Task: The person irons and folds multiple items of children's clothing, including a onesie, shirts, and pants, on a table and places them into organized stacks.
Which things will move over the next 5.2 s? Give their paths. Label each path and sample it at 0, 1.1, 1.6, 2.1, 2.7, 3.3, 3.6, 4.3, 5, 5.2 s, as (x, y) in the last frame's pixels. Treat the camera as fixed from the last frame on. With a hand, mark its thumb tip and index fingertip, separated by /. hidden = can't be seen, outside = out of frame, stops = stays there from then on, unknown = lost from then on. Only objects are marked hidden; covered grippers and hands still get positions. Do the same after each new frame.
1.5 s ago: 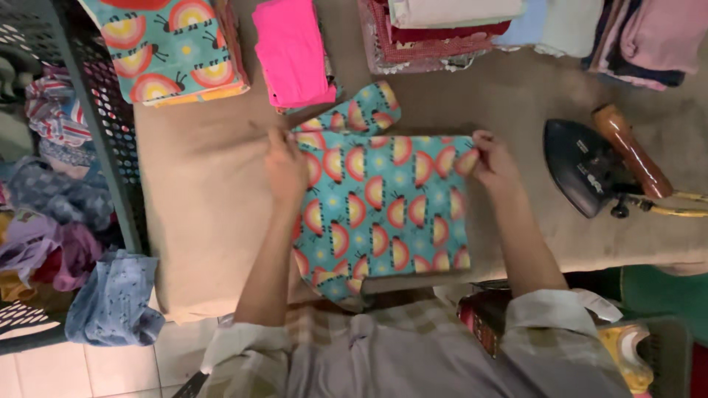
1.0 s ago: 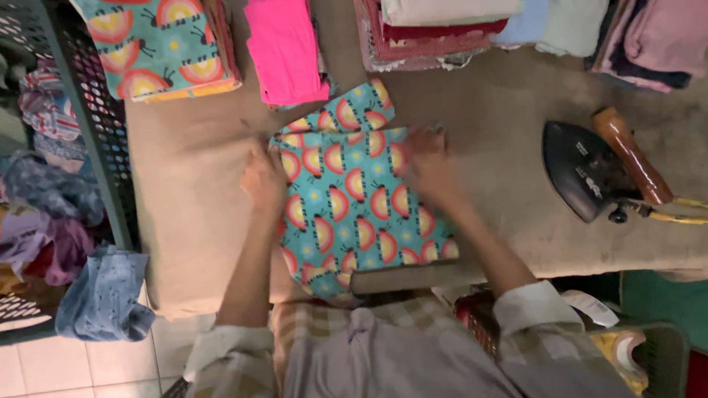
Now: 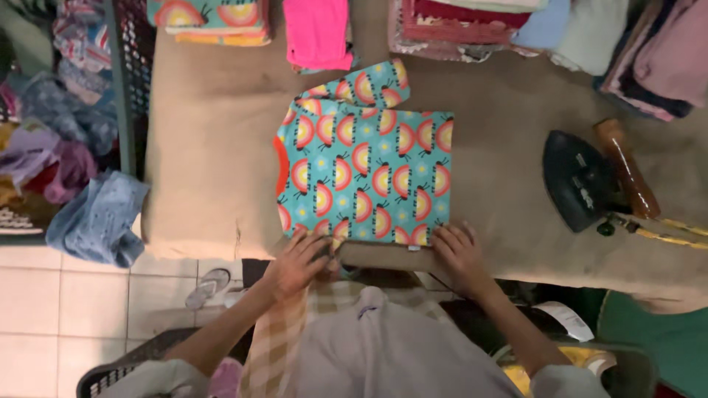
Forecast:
teal rainbow-print shirt with red collar: (365, 175) (349, 141) (353, 144) (360, 154) (367, 159) (366, 163) (365, 156) (357, 150) (359, 163) (366, 172)
left hand: (315, 273)/(330, 256) (289, 179)/(283, 174) (301, 185)/(290, 175) (300, 193)/(300, 179) (338, 173)/(329, 169) (346, 211)/(341, 172) (310, 109)/(302, 98) (303, 146)/(302, 137) (307, 158)/(316, 150) (304, 165)/(315, 158)
right hand: (440, 253)/(436, 237) (396, 155)/(401, 140) (379, 74)/(387, 80) (421, 184)/(431, 164) (420, 176)/(428, 176) (389, 206)/(400, 173) (425, 154)/(430, 130) (414, 119)/(417, 107) (378, 181)/(379, 177) (374, 226)/(372, 215)

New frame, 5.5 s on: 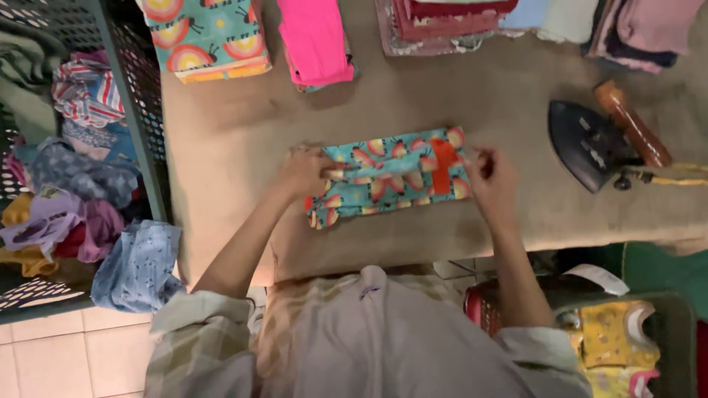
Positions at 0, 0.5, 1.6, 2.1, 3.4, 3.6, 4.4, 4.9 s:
teal rainbow-print shirt with red collar: (387, 175) (380, 185) (384, 183) (384, 175) (385, 178) (386, 176) (341, 175) (326, 182)
left hand: (324, 180)/(336, 170) (339, 173)/(341, 176) (343, 167)/(341, 161) (315, 153)/(317, 141) (324, 148)/(310, 140) (316, 148)/(302, 144) (323, 152)/(353, 138) (279, 172)/(283, 159)
right hand: (468, 164)/(476, 154) (409, 177)/(420, 173) (433, 153)/(439, 147) (440, 148)/(450, 146) (456, 138)/(467, 142) (459, 129)/(467, 129) (376, 164)/(371, 160) (347, 181)/(356, 152)

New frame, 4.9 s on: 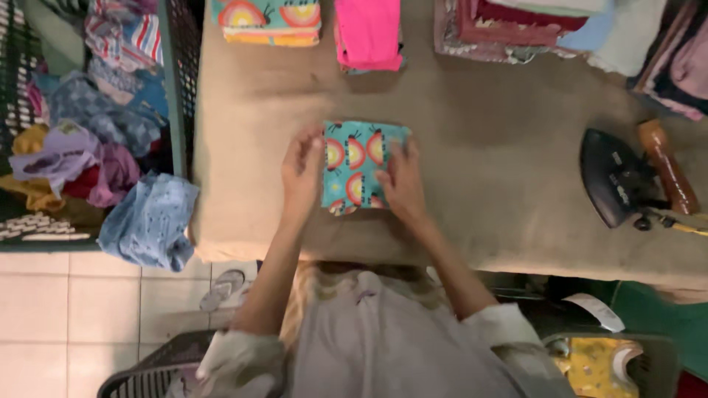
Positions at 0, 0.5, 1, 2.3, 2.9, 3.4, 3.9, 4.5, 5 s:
teal rainbow-print shirt with red collar: (361, 166) (453, 152) (430, 178) (417, 165) (417, 165) (417, 165) (417, 165) (396, 150) outside
black iron with wooden handle: (627, 177) (627, 177) (627, 177) (629, 179) (376, 193) (459, 182) (560, 183) (574, 166) (574, 166)
left hand: (316, 147)/(320, 134) (382, 117)/(427, 131) (403, 136)/(388, 133) (392, 129)/(370, 100) (271, 141)/(231, 120) (313, 153)/(291, 132) (378, 168)/(370, 161) (362, 144)/(358, 130) outside
right hand: (379, 170)/(395, 142) (432, 203)/(425, 174) (479, 144)/(482, 151) (648, 186)/(660, 171) (397, 204)/(387, 193) (489, 194)/(499, 176) (581, 186)/(603, 184) (417, 161)/(425, 163) outside

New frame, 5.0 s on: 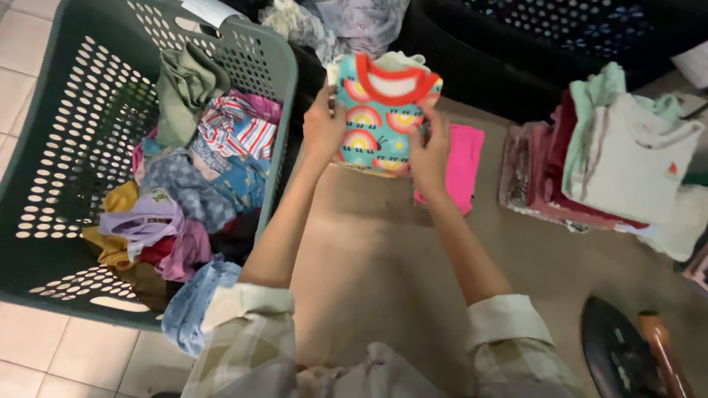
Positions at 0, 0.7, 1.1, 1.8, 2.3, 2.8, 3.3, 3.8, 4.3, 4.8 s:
teal rainbow-print shirt with red collar: (382, 113) (384, 97) (393, 131) stops
black iron with wooden handle: (625, 354) (625, 354) (625, 354) hidden hidden (619, 365) (649, 383) stops
red, white and blue striped baby pants: (236, 130) (236, 130) (236, 130) (243, 149) (226, 141) (378, 233) (491, 345) (569, 324) outside outside
left hand: (341, 102)/(335, 84) (358, 156)/(373, 114) (374, 178)/(372, 129) (247, 170)/(232, 154) (224, 139)/(222, 138) (398, 324)/(411, 295) (467, 305)/(450, 278) (507, 326)/(507, 319) outside outside
right hand: (413, 128)/(424, 104) (380, 158)/(381, 121) (397, 149)/(395, 114) (454, 224)/(461, 203) (569, 317)/(575, 300) outside/(692, 391) outside (690, 395)/(695, 396) outside outside

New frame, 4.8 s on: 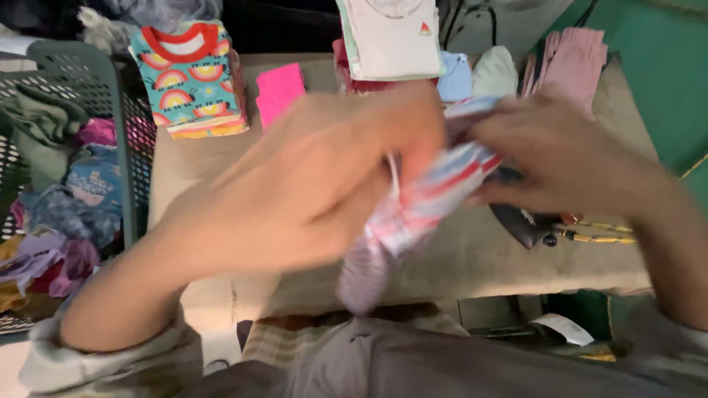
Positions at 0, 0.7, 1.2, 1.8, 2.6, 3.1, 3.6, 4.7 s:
red, white and blue striped baby pants: (420, 199) (426, 176) (448, 156) (343, 203) (341, 218) (343, 209) (372, 252) (345, 251)
left hand: (359, 172)/(401, 159) (402, 105)/(400, 90) (363, 141)/(342, 121) (288, 227)/(276, 233) (282, 263)/(266, 266) (281, 208)/(268, 201) (287, 285)/(297, 271) (372, 279)/(371, 266)
right hand: (482, 211)/(472, 159) (561, 168)/(588, 141) (454, 244)/(443, 232) (469, 231)/(478, 231) (468, 233)/(475, 227) (411, 133)/(413, 121) (486, 267)/(482, 257) (460, 264)/(472, 265)

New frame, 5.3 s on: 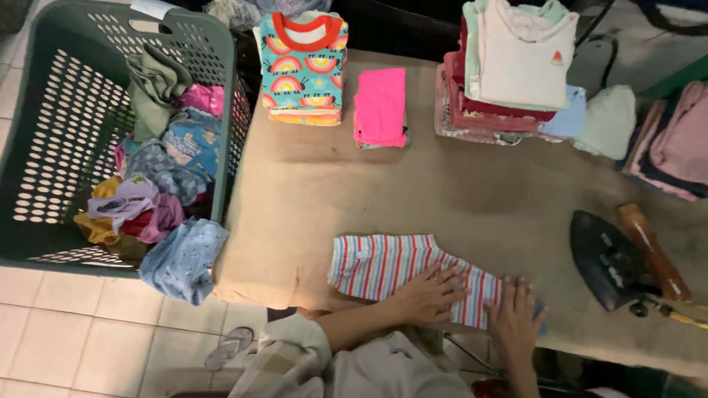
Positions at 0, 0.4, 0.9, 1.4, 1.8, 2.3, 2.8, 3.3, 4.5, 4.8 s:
black iron with wooden handle: (619, 260) (608, 249) (543, 266) (404, 282) (526, 294) (622, 283) (639, 271) stops
red, white and blue striped baby pants: (409, 271) (409, 271) (409, 271) (409, 271) (409, 271) (409, 271) (442, 282) (427, 277) (423, 264) (422, 262)
left hand: (450, 315)/(467, 291) (405, 278)/(405, 251) (365, 236)/(355, 210) (317, 234)/(307, 211) (339, 240)/(334, 223) (470, 311)/(482, 291) (483, 297)/(491, 278) (478, 289)/(471, 279) (375, 273)/(374, 265) (390, 269)/(384, 256)
right hand: (493, 303)/(512, 280) (627, 250)/(656, 234) (567, 270)/(578, 248) (422, 284)/(417, 277) (555, 303)/(562, 282) (648, 275)/(669, 272) (541, 319)/(566, 315) (506, 307)/(521, 310) (458, 255)/(474, 256) (436, 256)/(460, 228)

